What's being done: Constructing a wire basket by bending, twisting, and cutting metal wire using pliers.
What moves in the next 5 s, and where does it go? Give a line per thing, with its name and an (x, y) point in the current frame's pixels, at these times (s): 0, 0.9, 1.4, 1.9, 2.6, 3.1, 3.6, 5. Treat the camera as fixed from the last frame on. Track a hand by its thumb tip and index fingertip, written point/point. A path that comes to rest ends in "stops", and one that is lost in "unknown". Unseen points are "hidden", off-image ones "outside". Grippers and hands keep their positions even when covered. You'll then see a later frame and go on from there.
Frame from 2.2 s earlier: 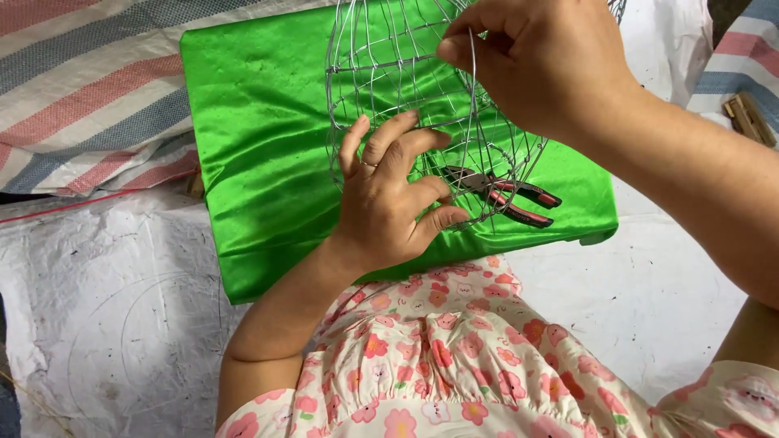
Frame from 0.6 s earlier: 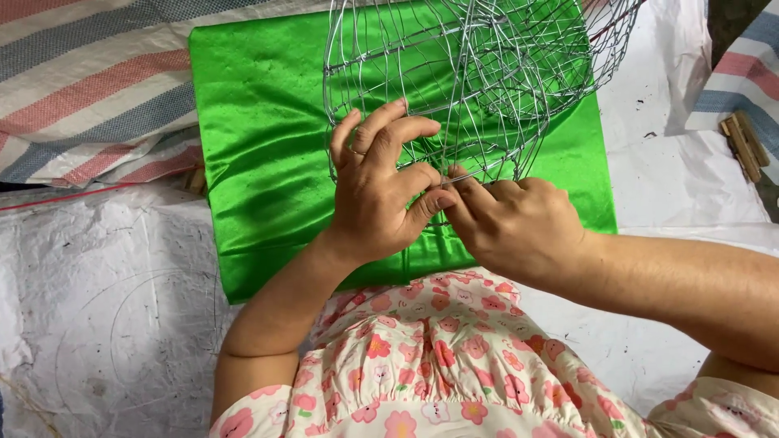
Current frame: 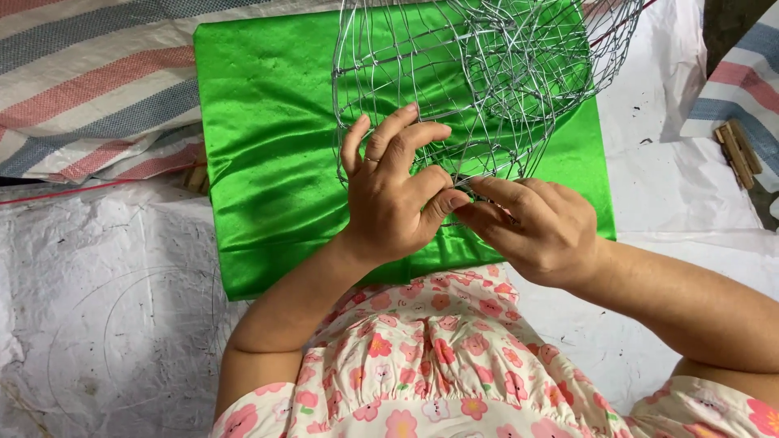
silver wire mesh basket: (443, 91) (445, 91) (442, 87) (441, 86) (429, 88) (431, 90) (434, 86) (427, 81)
left hand: (471, 192)/(443, 190) (476, 213)/(438, 190) (471, 182)/(435, 185) (475, 160)/(435, 183) (471, 132)/(434, 159) (477, 145)/(435, 163) (466, 165)/(442, 172) (465, 135)/(437, 168)
right hand: (470, 204)/(465, 201) (443, 286)/(442, 280) (441, 291)/(439, 281) (486, 311)/(475, 306) (447, 223)/(451, 215) (456, 204)/(456, 200) (469, 201)/(459, 200) (474, 266)/(478, 266)

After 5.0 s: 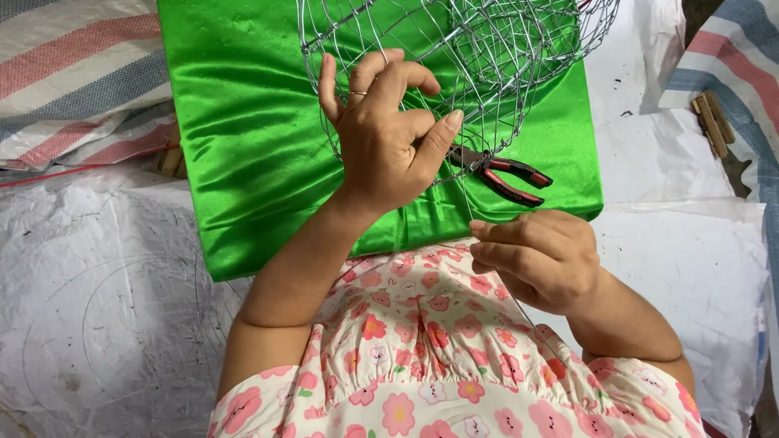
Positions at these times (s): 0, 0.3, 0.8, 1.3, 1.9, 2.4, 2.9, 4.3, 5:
silver wire mesh basket: (420, 55) (423, 56) (411, 61) (414, 64) (417, 59) (430, 63) (431, 66) (463, 94) (431, 65)
left hand: (460, 113)/(430, 149) (463, 110)/(432, 146) (437, 80)/(424, 128) (445, 75)/(426, 128) (458, 113)/(418, 131) (460, 112)/(434, 140) (470, 112)/(460, 115) (492, 165)/(467, 168) (454, 122)/(446, 127)
right hand: (470, 249)/(474, 249) (464, 212)/(467, 203) (467, 159)/(464, 172) (503, 220)/(499, 242) (618, 137)/(609, 125) (507, 227)/(498, 229) (586, 125)/(562, 134) (457, 2)/(449, 10) (447, 153)/(471, 98)

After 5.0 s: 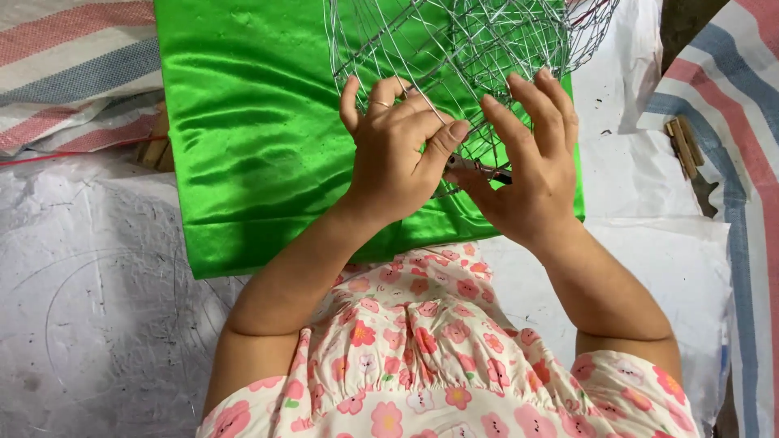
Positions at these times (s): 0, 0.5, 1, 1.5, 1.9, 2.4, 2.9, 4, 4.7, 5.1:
silver wire mesh basket: (444, 67) (439, 66) (451, 77) (444, 78) (443, 79) (462, 79) (455, 80) (461, 79) (457, 95) (407, 93)
left hand: (467, 126)/(455, 130) (467, 122)/(452, 130) (500, 149)/(485, 155) (489, 151)/(473, 157) (487, 146)/(473, 151) (484, 157)/(474, 166) (472, 143)/(454, 163) (459, 118)/(446, 99) (466, 122)/(452, 150) (441, 132)/(422, 159)
right hand: (453, 157)/(484, 103) (483, 163)/(507, 139) (475, 205)/(489, 190) (472, 201)/(486, 184) (472, 201)/(488, 181) (462, 193)/(493, 180) (460, 182)/(471, 186) (459, 188)/(471, 190) (455, 217)/(464, 215) (422, 218)/(431, 211)

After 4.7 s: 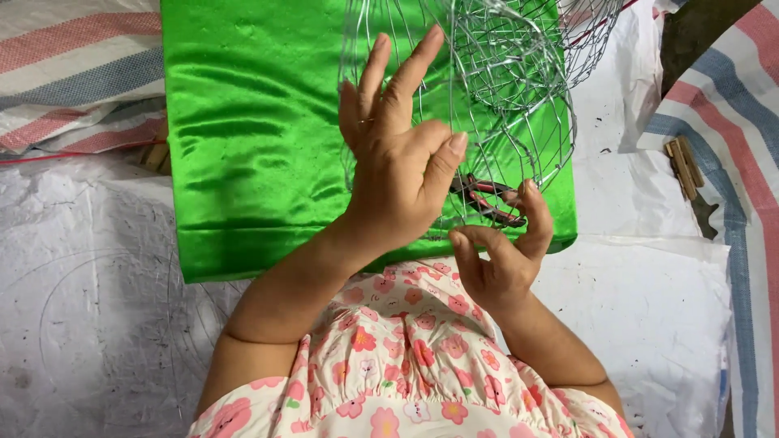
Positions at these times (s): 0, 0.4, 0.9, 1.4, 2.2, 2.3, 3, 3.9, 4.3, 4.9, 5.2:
silver wire mesh basket: (460, 109) (412, 105) (425, 103) (429, 105) (426, 108) (427, 109) (449, 110) (449, 110) (450, 111) (448, 109) (449, 103)
left hand: (468, 136)/(453, 162) (444, 144)/(424, 169) (477, 158)/(451, 174) (474, 157)/(449, 174) (459, 164)/(433, 186) (461, 165)/(436, 187) (483, 248)/(494, 135) (490, 258)/(492, 107) (493, 258)/(497, 109) (500, 225)/(491, 142) (493, 226)/(484, 133)
right hand: (453, 227)/(462, 225) (421, 226)/(430, 220) (456, 197)/(462, 184) (448, 208)/(456, 204) (509, 174)/(515, 163) (521, 148)/(521, 139) (539, 119)/(558, 113) (508, 313)/(519, 296) (508, 278)/(520, 265) (491, 115)/(503, 112) (495, 208)/(484, 161)

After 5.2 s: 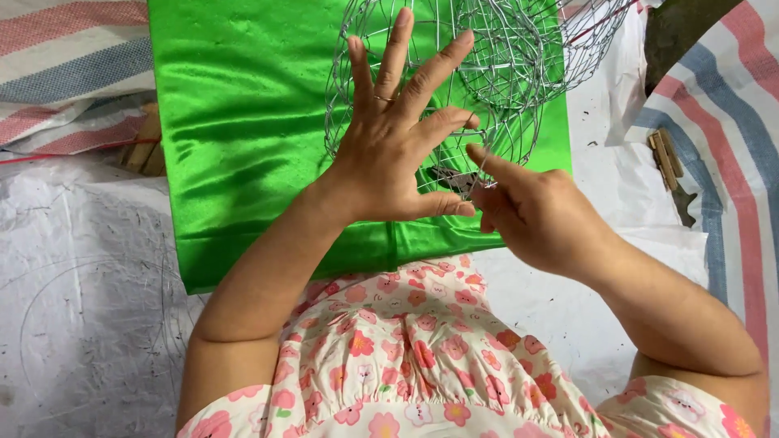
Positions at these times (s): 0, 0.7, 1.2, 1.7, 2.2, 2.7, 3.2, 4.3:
silver wire mesh basket: (436, 91) (448, 95) (448, 92) (440, 90) (438, 93) (444, 92) (446, 97) (453, 114)
left hand: (485, 215)/(472, 122) (506, 215)/(484, 136) (495, 182)/(452, 156) (485, 160)/(442, 155) (482, 130)/(447, 150) (486, 128)/(451, 151) (484, 123)/(454, 144) (498, 185)/(486, 168)
right hand: (486, 198)/(473, 150) (478, 175)/(480, 200) (483, 211)/(490, 233) (476, 240)/(495, 257) (466, 198)/(463, 188) (463, 250)/(467, 246) (463, 233)/(465, 200) (525, 99)/(523, 105)

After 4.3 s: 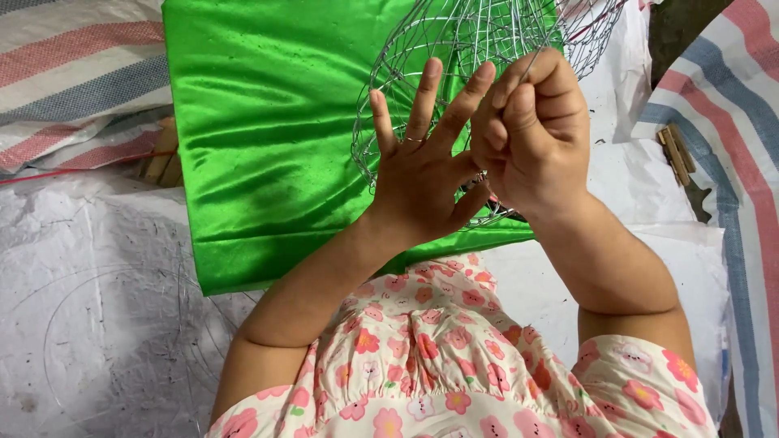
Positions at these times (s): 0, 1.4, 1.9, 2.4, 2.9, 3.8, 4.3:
silver wire mesh basket: (453, 109) (449, 128) (443, 133) (436, 139) (434, 139) (452, 141) (458, 124)
left hand: (499, 177)/(487, 161) (489, 197)/(452, 211) (490, 204)/(467, 184) (472, 186)/(439, 171) (470, 184)/(442, 177) (451, 235)/(475, 162) (486, 198)/(485, 120)
right hand: (518, 89)/(517, 95) (534, 2)/(523, 15) (524, 32)/(513, 39) (459, 113)/(461, 69) (454, 117)/(454, 78) (507, 39)/(522, 32) (526, 171)/(555, 147)

